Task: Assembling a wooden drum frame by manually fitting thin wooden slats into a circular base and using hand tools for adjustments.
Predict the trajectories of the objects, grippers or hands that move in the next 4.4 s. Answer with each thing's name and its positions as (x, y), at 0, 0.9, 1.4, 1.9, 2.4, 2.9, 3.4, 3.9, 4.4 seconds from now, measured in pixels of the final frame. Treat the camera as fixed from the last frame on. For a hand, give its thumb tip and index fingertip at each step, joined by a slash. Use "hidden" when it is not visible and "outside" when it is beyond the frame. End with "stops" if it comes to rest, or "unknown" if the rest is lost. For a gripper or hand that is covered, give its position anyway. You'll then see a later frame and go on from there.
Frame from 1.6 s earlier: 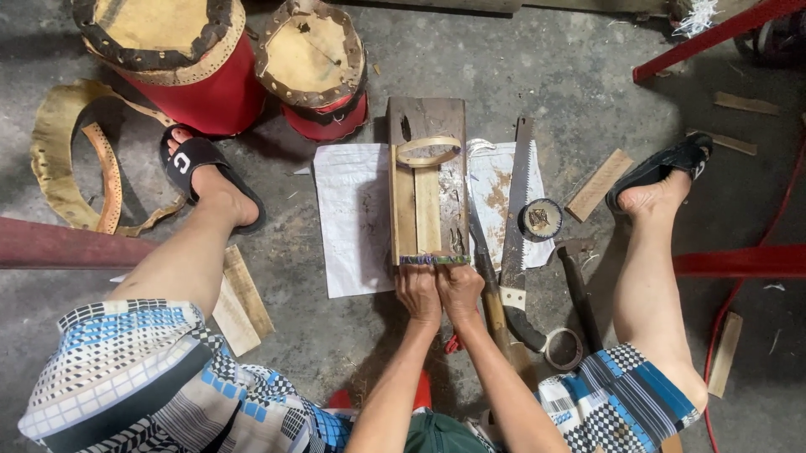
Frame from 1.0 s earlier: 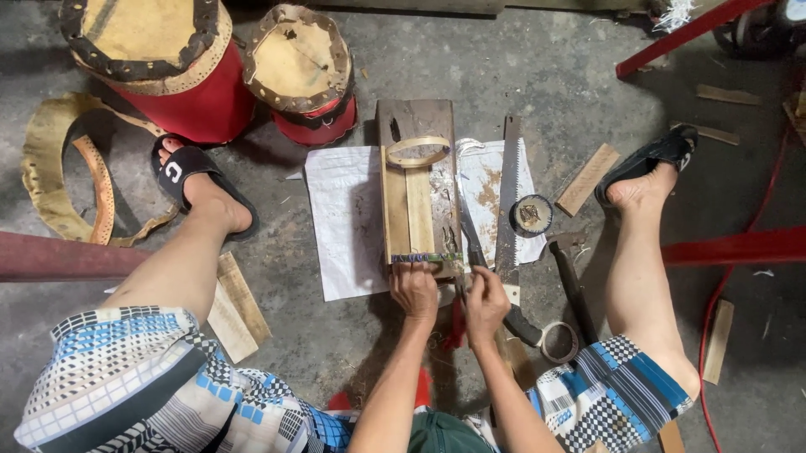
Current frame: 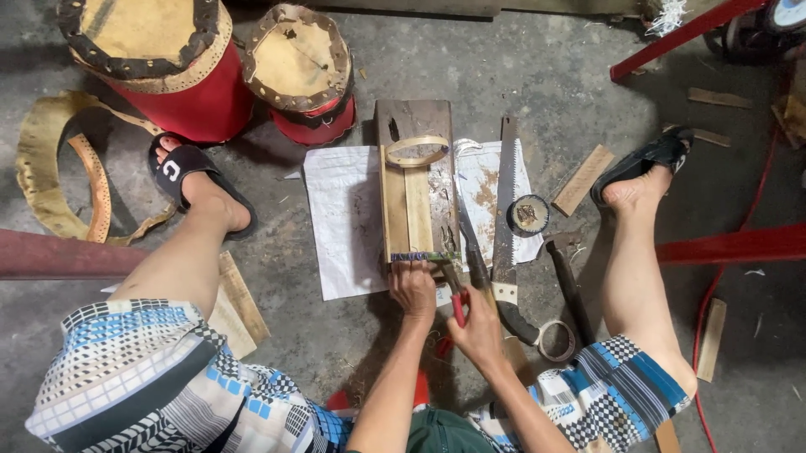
red-handled pliers: (456, 299) (442, 277) (451, 275) (442, 280) (447, 278) (442, 280) (443, 279) (448, 278) (440, 279)
right hand: (454, 321)/(462, 287) (440, 287)/(449, 266) (446, 287)/(453, 267) (441, 288)/(452, 279) (443, 295)/(452, 282) (439, 299)/(443, 283) (442, 293)/(448, 278) (448, 291)/(454, 274) (449, 290)/(454, 280)

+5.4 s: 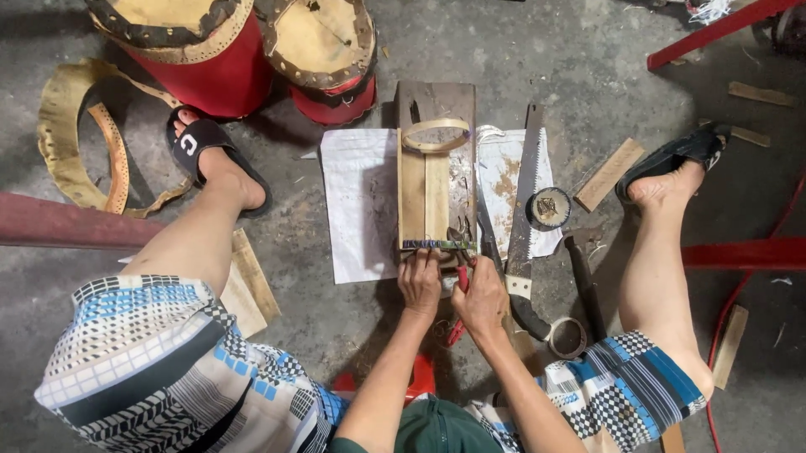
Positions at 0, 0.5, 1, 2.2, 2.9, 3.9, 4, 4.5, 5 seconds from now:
left hand: (436, 254)/(436, 254) (434, 256)/(437, 255) (433, 259)/(436, 252) (422, 266)/(420, 260) (415, 250)/(402, 228) (417, 245)/(399, 223) (416, 243)/(400, 221) (410, 243)/(405, 233) (416, 250)/(399, 225)
right hand: (462, 280)/(471, 265) (456, 274)/(467, 271) (452, 277)/(461, 271) (451, 283)/(460, 276) (452, 283)/(464, 271) (450, 282)/(465, 272) (448, 283)/(467, 267) (446, 288)/(464, 267) (442, 287)/(458, 276)

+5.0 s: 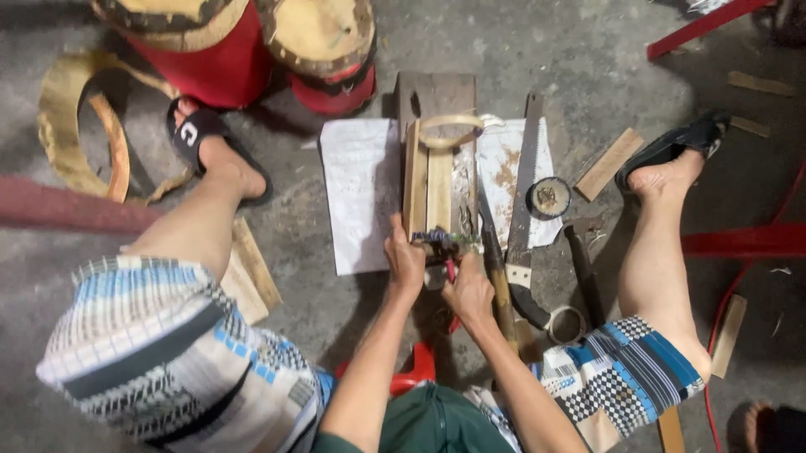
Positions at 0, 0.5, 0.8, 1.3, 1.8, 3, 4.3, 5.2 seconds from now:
wooden drum frame with hoops and slats: (442, 180) (427, 170) (418, 163) (405, 157) (413, 148) (492, 197) (509, 281) (507, 246)
red-handled pliers: (452, 267) (479, 290) (451, 300) (437, 300) (436, 303) (459, 306) stops
left hand: (419, 241)/(401, 216) (403, 224)/(387, 211) (399, 211)/(374, 205) (400, 215)/(397, 206) (412, 210)/(422, 206) (445, 231)/(441, 200) (456, 247)/(450, 213) (454, 239)/(436, 209)
right hand: (444, 278)/(460, 267) (471, 311)/(481, 298) (447, 319)/(455, 304) (440, 313)/(451, 298) (446, 311)/(457, 297) (499, 214)/(499, 212) (509, 242)/(513, 235) (497, 225)/(500, 218)

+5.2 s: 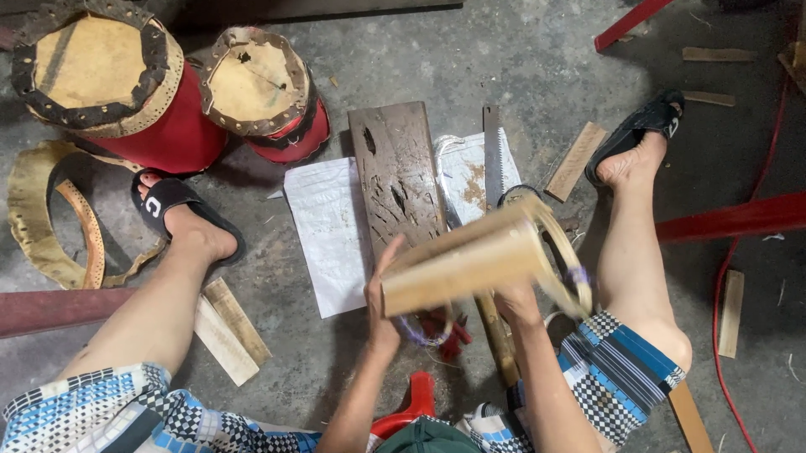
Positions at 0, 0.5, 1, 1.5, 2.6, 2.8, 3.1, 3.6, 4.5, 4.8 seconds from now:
wooden drum frame with hoops and slats: (479, 264) (436, 212) (416, 213) (393, 217) (393, 211) (394, 211) (400, 210) (397, 217) stops
pale wooden slat: (224, 342) (224, 342) (224, 342) (224, 342) (224, 342) (224, 342) (224, 342) (224, 342) (215, 333) (270, 285)
left hand: (418, 271)/(399, 240) (412, 270)/(399, 270) (403, 272)/(392, 262) (383, 281)/(383, 283) (402, 273)/(393, 270) (408, 272)/(399, 266) (413, 272)/(402, 271) (385, 302)/(383, 294) (250, 327)/(227, 353) (289, 291)/(320, 291)
right hand: (466, 243)/(468, 236) (447, 232)/(447, 226) (439, 231)/(435, 228) (463, 238)/(460, 234) (448, 250)/(435, 255) (446, 250)/(434, 257) (445, 252)/(434, 261) (439, 257)/(432, 262) (469, 247)/(461, 246) (465, 246)/(457, 245)

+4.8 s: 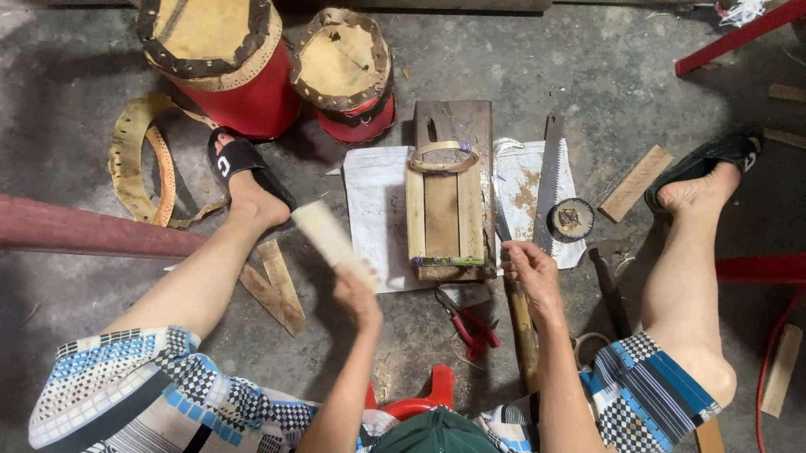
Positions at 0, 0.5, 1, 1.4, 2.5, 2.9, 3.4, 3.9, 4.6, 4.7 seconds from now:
wooden drum frame with hoops and slats: (445, 206) (445, 206) (444, 207) (438, 202) (463, 192) (478, 211) (482, 212) (470, 205) (462, 202) (462, 202)
pale wooden slat: (335, 245) (512, 255) (541, 251) (518, 282) (500, 291) stops
left hand: (339, 259)/(366, 265) (451, 296)/(459, 293) (432, 269)/(415, 261) (401, 252)/(398, 246) (405, 206)/(415, 184) (421, 179)/(420, 161) (410, 188)/(420, 187) (428, 226)/(426, 209) (440, 270)/(446, 250) (440, 270)/(447, 250)
right hand: (514, 247)/(506, 246) (509, 262)/(503, 257) (545, 252)/(543, 251) (516, 283)/(526, 279) (520, 209)/(530, 195) (516, 261)/(528, 256) (499, 272)/(503, 265) (466, 265)/(463, 258) (524, 287)/(532, 280) (532, 293)/(544, 287)

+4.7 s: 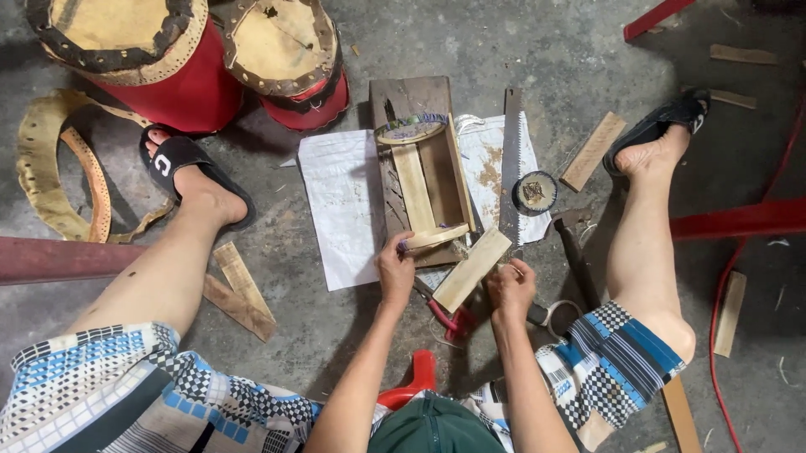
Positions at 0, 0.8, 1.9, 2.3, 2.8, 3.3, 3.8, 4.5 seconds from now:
left hand: (408, 255)/(413, 234) (415, 253)/(411, 238) (420, 238)/(408, 229) (412, 249)/(408, 234) (410, 252)/(406, 235) (408, 244)/(399, 234) (408, 253)/(403, 239) (412, 248)/(408, 238)
right hand: (500, 267)/(512, 261) (437, 246)/(464, 232) (440, 230)/(453, 234) (441, 238)/(449, 234) (444, 231)/(447, 236) (444, 236)/(447, 242) (445, 241)/(448, 250) (534, 220)/(535, 216)

